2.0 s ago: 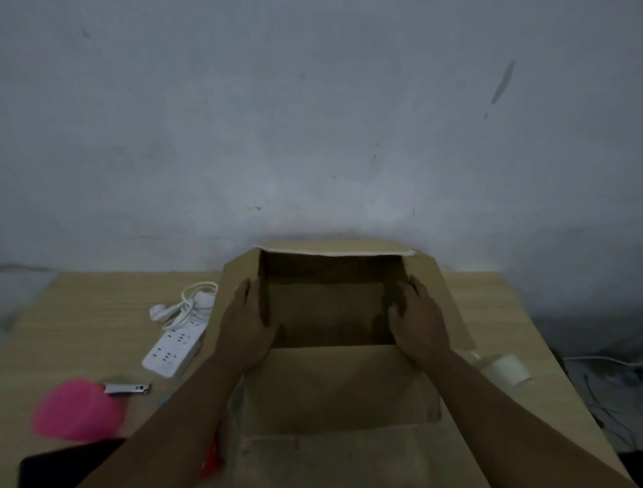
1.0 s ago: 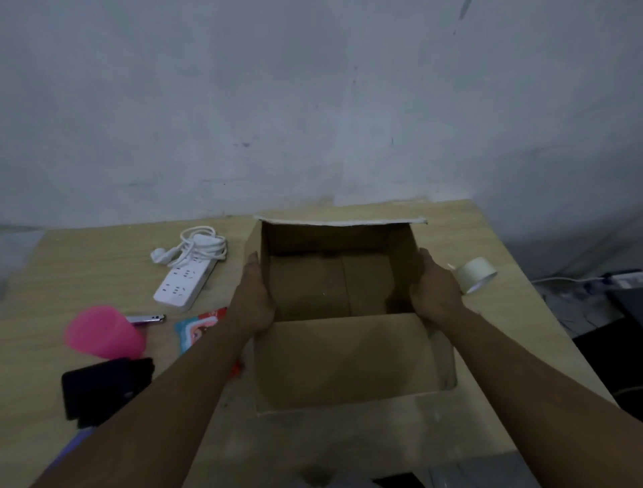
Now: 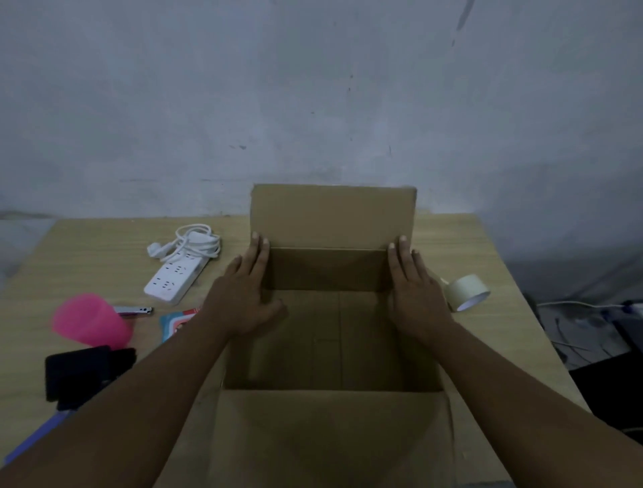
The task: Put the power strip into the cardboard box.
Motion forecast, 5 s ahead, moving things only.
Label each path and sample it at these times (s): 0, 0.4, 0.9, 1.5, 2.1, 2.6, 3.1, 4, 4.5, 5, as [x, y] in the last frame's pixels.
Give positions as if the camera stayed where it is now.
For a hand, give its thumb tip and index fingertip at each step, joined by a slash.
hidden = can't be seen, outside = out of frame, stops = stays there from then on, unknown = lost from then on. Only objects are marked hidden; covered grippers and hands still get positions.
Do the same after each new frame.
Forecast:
white power strip with cord: [182, 268] [182, 268] [182, 268] [182, 268] [182, 268] [186, 257] [187, 258] [238, 239] [368, 326] [385, 340]
left hand: [286, 297]/[266, 235] [292, 273]/[271, 246] [281, 266]/[269, 247] [237, 298]/[233, 283] [172, 276]/[173, 264] [196, 278]/[175, 230] [196, 276]/[182, 227] [268, 254]/[226, 189] [384, 330]/[351, 282] [402, 339]/[361, 299]
right hand: [391, 290]/[395, 244] [391, 272]/[385, 248] [395, 258]/[385, 250] [355, 260]/[354, 245] [219, 271]/[234, 260] [222, 269]/[234, 258] [220, 266]/[230, 252] [283, 248]/[279, 252] [399, 307]/[397, 320] [411, 328]/[402, 316]

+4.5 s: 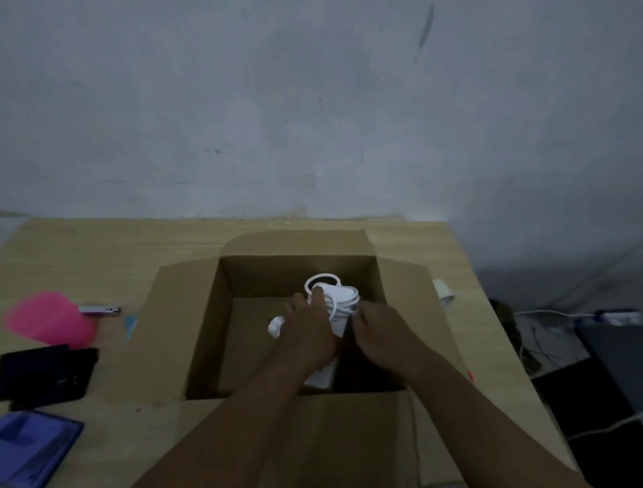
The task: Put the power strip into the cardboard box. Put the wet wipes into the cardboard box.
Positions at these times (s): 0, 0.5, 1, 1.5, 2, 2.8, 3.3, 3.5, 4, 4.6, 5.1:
white power strip with cord: [330, 327] [348, 342] [346, 344] [350, 346] [350, 346] [342, 345] [344, 346] [353, 347] [353, 345] stops
left hand: [345, 331]/[316, 284] [366, 341]/[329, 302] [326, 336]/[326, 321] [337, 299]/[339, 291] [330, 314]/[338, 304] [315, 305]/[325, 305] [329, 333]/[327, 334] unknown
right hand: [358, 308]/[356, 321] [369, 328]/[363, 318] [379, 329]/[370, 304] [369, 331]/[366, 319] [367, 337]/[363, 316] [345, 322]/[338, 314] unknown

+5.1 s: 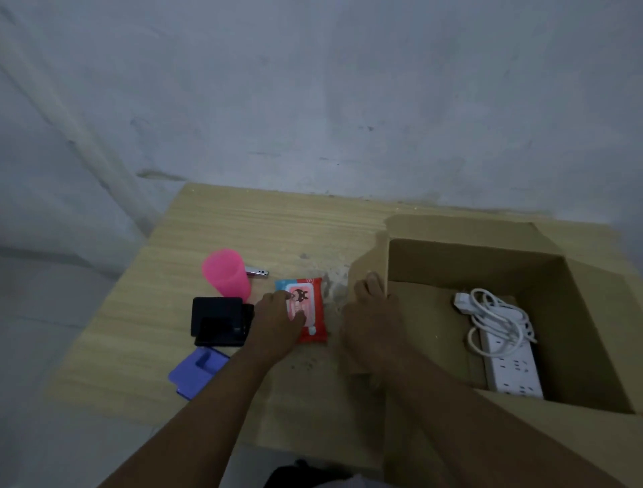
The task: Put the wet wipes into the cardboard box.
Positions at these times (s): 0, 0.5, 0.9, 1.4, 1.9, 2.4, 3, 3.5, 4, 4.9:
red and blue wet wipes pack: [302, 309] [302, 305] [306, 301] [363, 249] [448, 288] [428, 301] [419, 308] [411, 308] [422, 311] [424, 314]
left hand: [301, 309]/[290, 296] [322, 313]/[273, 272] [317, 300]/[299, 283] [374, 235]/[360, 224] [419, 247]/[414, 244] [398, 255]/[408, 249] stops
right hand: [344, 317]/[347, 305] [344, 311]/[349, 312] [341, 301]/[347, 309] [386, 254]/[375, 259] [452, 282]/[451, 273] [434, 301]/[430, 298] [429, 318]/[436, 314] [406, 313]/[397, 288] [423, 316]/[410, 291] [425, 325]/[406, 298]

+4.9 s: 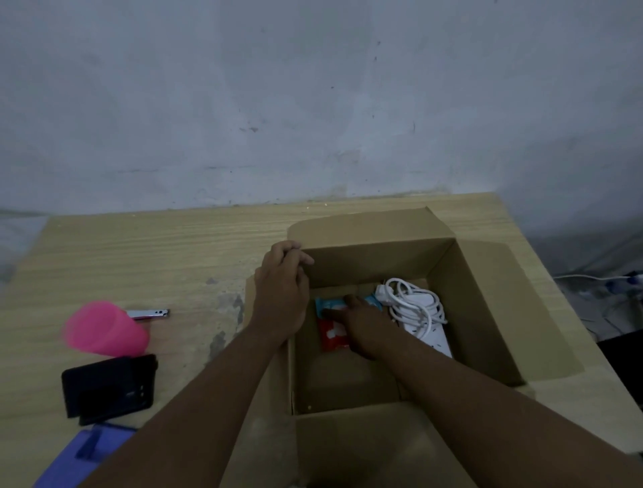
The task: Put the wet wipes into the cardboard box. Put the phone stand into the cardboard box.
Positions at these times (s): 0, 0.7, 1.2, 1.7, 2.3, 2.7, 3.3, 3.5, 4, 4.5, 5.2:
purple phone stand: [82, 457] [82, 457] [82, 457] [120, 480] [209, 358] [367, 337] [349, 367] [337, 372] [326, 374] stops
left hand: [298, 270]/[311, 262] [202, 337]/[209, 329] [110, 438]/[70, 438] [107, 450]/[91, 448] [197, 325]/[180, 317] [356, 309]/[358, 294] [313, 293]/[315, 281] [307, 288]/[312, 279] [308, 285]/[314, 280] [305, 285]/[315, 283] [301, 284]/[312, 279]
right hand: [344, 332]/[322, 306] [238, 328]/[254, 327] [253, 339]/[264, 328] [237, 332]/[254, 332] [293, 305]/[270, 328] [367, 323]/[360, 320] [363, 367]/[357, 359] [348, 373]/[346, 365] [328, 358]/[339, 347] [335, 348]/[340, 333] [336, 341]/[339, 330]

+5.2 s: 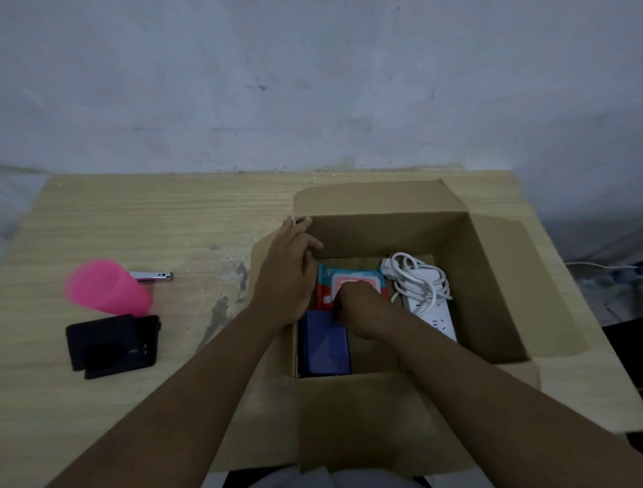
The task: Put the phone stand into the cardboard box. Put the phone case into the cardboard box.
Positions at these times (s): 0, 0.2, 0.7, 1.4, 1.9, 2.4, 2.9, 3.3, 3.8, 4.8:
black phone case / holder: [113, 345] [113, 345] [113, 345] [113, 345] [114, 363] [137, 392] [222, 315] [347, 285] [398, 327] [381, 342]
left hand: [307, 251]/[319, 247] [296, 255]/[302, 237] [205, 320]/[215, 307] [81, 326]/[88, 349] [53, 330]/[77, 372] [113, 324]/[103, 369] [220, 216]/[186, 267] [373, 188]/[331, 225] [354, 293]/[343, 283] [336, 315]/[332, 300]
right hand: [339, 311]/[342, 301] [329, 268]/[326, 279] [233, 311]/[245, 306] [233, 313]/[257, 313] [235, 308]/[258, 314] [230, 307]/[252, 318] [258, 237]/[233, 266] [341, 260]/[336, 250] [380, 324]/[389, 310] [377, 328]/[388, 328]

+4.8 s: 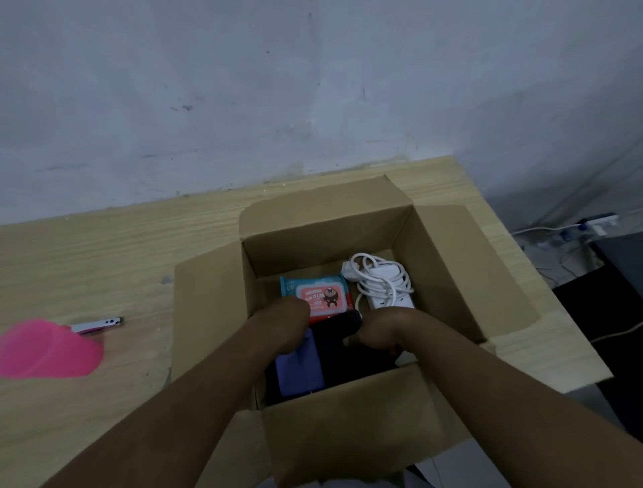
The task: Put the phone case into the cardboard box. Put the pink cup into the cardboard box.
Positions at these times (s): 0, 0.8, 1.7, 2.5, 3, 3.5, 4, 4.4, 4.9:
red and blue wet wipes pack: [318, 299] [327, 297] [307, 300] [298, 305] [308, 302] [256, 330] stops
black phone case / holder: [349, 349] [348, 348] [348, 349] [347, 349] [347, 349] [321, 363] stops
pink plastic cup: [49, 350] [49, 350] [49, 350] [49, 350] [49, 350] [49, 350] [49, 350] [48, 348] [134, 254]
left hand: [303, 329]/[298, 315] [329, 306]/[325, 267] [293, 296]/[289, 285] [319, 308]/[319, 287] [307, 299]/[302, 286] [248, 305]/[247, 272] [75, 353]/[21, 313] [63, 354]/[3, 320] [158, 275]/[94, 198]
right hand: [343, 336]/[355, 333] [342, 337]/[349, 320] [342, 339]/[356, 333] [345, 338]/[358, 334] [348, 340]/[360, 337] [260, 292]/[269, 289] [204, 349]/[223, 339] [185, 345]/[204, 345] [159, 324]/[183, 263]

